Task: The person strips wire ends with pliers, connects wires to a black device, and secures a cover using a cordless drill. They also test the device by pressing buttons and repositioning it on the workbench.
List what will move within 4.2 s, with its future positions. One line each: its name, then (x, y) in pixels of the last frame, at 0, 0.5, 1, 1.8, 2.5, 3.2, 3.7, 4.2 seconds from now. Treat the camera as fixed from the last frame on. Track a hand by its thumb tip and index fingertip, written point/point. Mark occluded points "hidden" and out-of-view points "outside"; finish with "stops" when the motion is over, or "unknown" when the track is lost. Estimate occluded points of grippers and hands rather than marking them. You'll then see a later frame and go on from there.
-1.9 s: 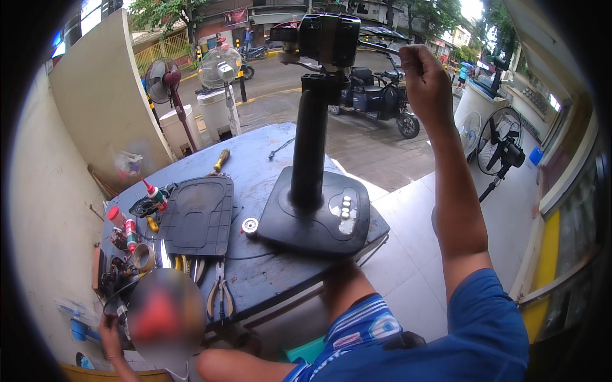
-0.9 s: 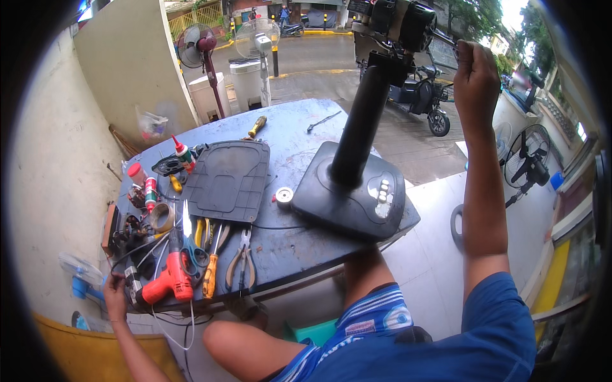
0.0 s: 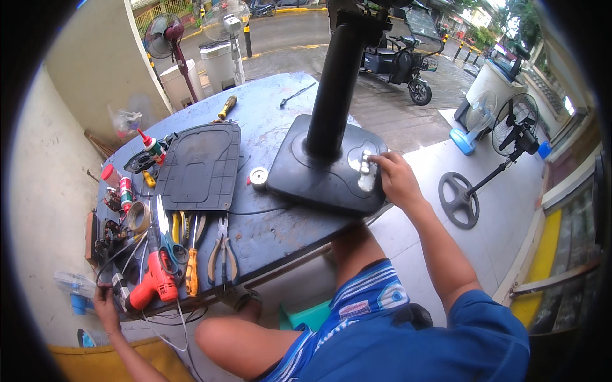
right hand: (383, 169)/(371, 161) (408, 107)/(416, 93) outside (456, 0)/(461, 14) (384, 166)/(372, 154) (438, 4)/(432, 4) outside/(429, 5) (427, 39)/(429, 31)

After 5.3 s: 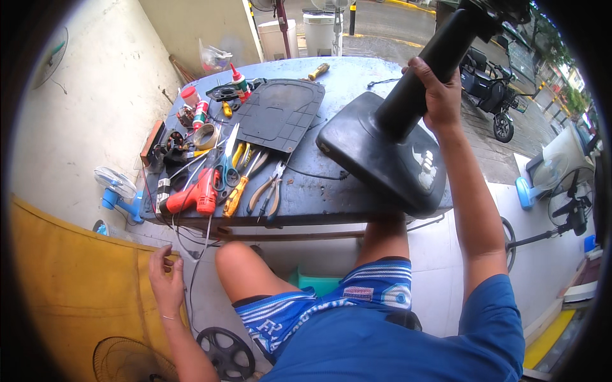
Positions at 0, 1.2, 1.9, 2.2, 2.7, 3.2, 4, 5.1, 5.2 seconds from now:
black desk fan body: (404, 117) (412, 155) (406, 151) (402, 150) (402, 151) (405, 151) stops
left hand: (178, 262)/(170, 249) (335, 148)/(334, 140) (334, 142)/(333, 144) (333, 142)/(331, 143) (335, 142)/(331, 143) (338, 133)/(333, 140) (382, 178)/(380, 163) (381, 191)/(393, 186) (381, 190)/(391, 185)
right hand: (414, 63)/(422, 61) (430, 124)/(428, 117) (418, 111)/(419, 106) (418, 109)/(417, 103) (418, 105)/(415, 100) (418, 99)/(414, 96) (526, 163)/(489, 126) (409, 199)/(412, 192) (410, 198)/(413, 191)

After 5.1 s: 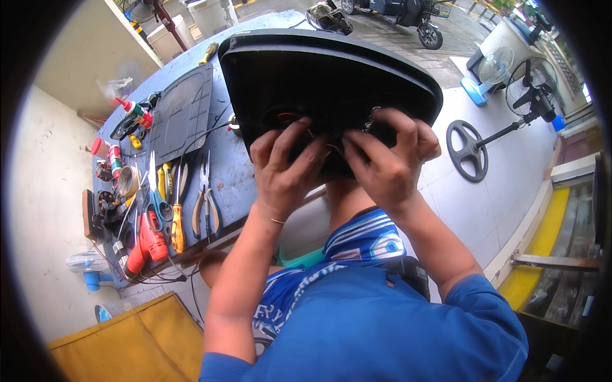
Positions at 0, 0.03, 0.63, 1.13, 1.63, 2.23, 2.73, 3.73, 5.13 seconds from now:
black desk fan body: (330, 95) (331, 94) (330, 89) (330, 90) (330, 87) (320, 97) (326, 94) (415, 83) (335, 44)
black plastic base cover: (183, 113) (183, 113) (183, 113) (183, 113) (183, 113) (187, 109) (142, 91) (265, 125) (334, 111)
left hand: (317, 151)/(326, 142) (317, 150)/(324, 140) (317, 138)/(316, 131) (316, 145)/(329, 138) (319, 145)/(323, 132) (182, 156)/(182, 128) (123, 123)/(119, 119) (163, 134)/(163, 111) (258, 106)/(235, 97)
right hand: (352, 146)/(353, 138) (353, 145)/(353, 137) (340, 147)/(350, 126) (349, 141)/(350, 136) (363, 134)/(364, 128) (394, 134)/(408, 120) (403, 128)/(445, 89) (381, 173)/(382, 141) (401, 136)/(440, 107)

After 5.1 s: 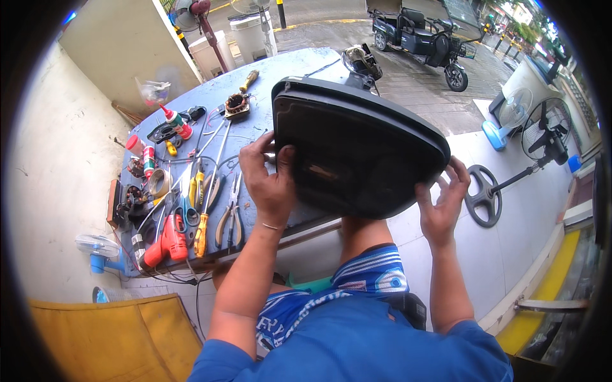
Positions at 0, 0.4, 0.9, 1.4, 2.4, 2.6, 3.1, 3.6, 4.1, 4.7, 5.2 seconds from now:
black desk fan body: (361, 103) (363, 102) (361, 98) (359, 91) (409, 87) (397, 91) (315, 121) (286, 108) (296, 74) stops
black plastic base cover: (356, 158) (350, 155) (346, 153) (345, 151) (358, 113) (356, 128) (306, 168) (287, 167) (272, 155) (206, 232) (235, 198)
left hand: (293, 145)/(274, 134) (285, 139)/(246, 120) (290, 163)/(278, 114) (295, 165)/(276, 118) (290, 53)/(275, 48) (297, 49)/(309, 72) (201, 140)/(227, 122) (209, 159)/(209, 149) (196, 185)/(204, 180) (188, 206)/(200, 196) (205, 206)/(219, 200)
right hand: (412, 184)/(449, 160) (392, 190)/(439, 140) (375, 203)/(411, 159) (374, 205)/(399, 165) (379, 176)/(405, 141) (384, 198)/(407, 153) (375, 202)/(376, 145) (359, 190)/(357, 130) (384, 178)/(391, 160) (275, 291)/(256, 279) (289, 236)/(267, 235)

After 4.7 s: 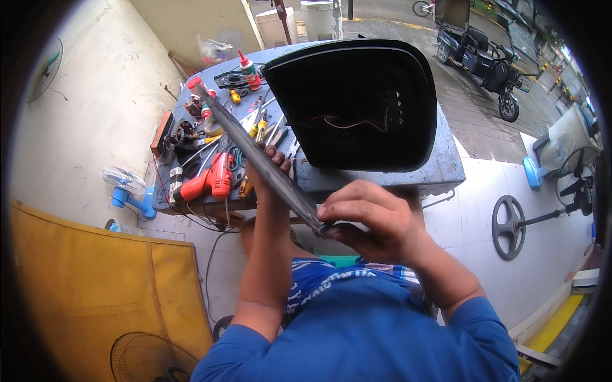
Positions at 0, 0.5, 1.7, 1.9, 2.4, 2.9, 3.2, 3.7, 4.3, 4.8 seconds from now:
black desk fan body: (356, 105) (356, 105) (356, 105) (356, 105) (356, 105) (419, 60) (379, 52) (351, 52) (349, 52) (339, 50)
black plastic base cover: (268, 167) (304, 144) (333, 167) (303, 161) (339, 109) (354, 107) (351, 113) (367, 114) (367, 114) (370, 110)
left hand: (244, 149)/(259, 142) (262, 152)/(276, 151) (267, 183)/(282, 163) (247, 171)/(250, 154) (273, 124)/(269, 108) (279, 116)/(275, 107) (289, 115)/(271, 110) (305, 110)/(265, 116) (317, 116)/(294, 92) (326, 155)/(301, 99)
right hand: (330, 232)/(322, 210) (358, 182)/(347, 169) (411, 190)/(390, 208) (396, 212)/(390, 209) (451, 123)/(437, 105) (422, 150)/(433, 107) (398, 138)/(435, 93) (408, 140)/(439, 102) (410, 136)/(436, 94) (404, 92)/(422, 63)

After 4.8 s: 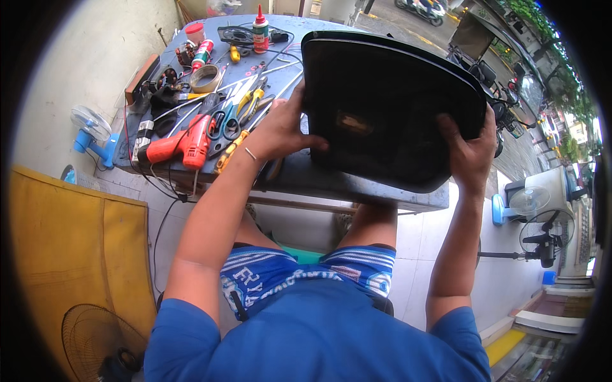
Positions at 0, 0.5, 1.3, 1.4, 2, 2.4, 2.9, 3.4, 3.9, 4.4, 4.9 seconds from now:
black desk fan body: (397, 48) (394, 48) (393, 40) (393, 39) (366, 60) (366, 58) (403, 58) (409, 63) (415, 66) (394, 62) (394, 62)
black plastic base cover: (390, 117) (391, 114) (383, 107) (383, 106) (407, 129) (405, 127) (397, 122) stops
left hand: (322, 146)/(314, 78) (319, 162)/(303, 144) (320, 159)/(315, 154) (321, 158)/(313, 151) (350, 163)/(343, 125) (353, 165)/(342, 129) (346, 159)/(329, 127) (352, 134)/(337, 117) (342, 134)/(323, 115) (316, 198)/(305, 179) (359, 246)/(355, 235)
right hand: (438, 115)/(461, 93) (444, 116)/(464, 96) (461, 110)/(470, 92) (463, 110)/(472, 91) (495, 152)/(500, 136) (492, 151)/(500, 133) (444, 152)/(477, 125) (432, 148)/(469, 123) (449, 147)/(488, 106) (485, 182)/(477, 162) (487, 211)/(486, 211)

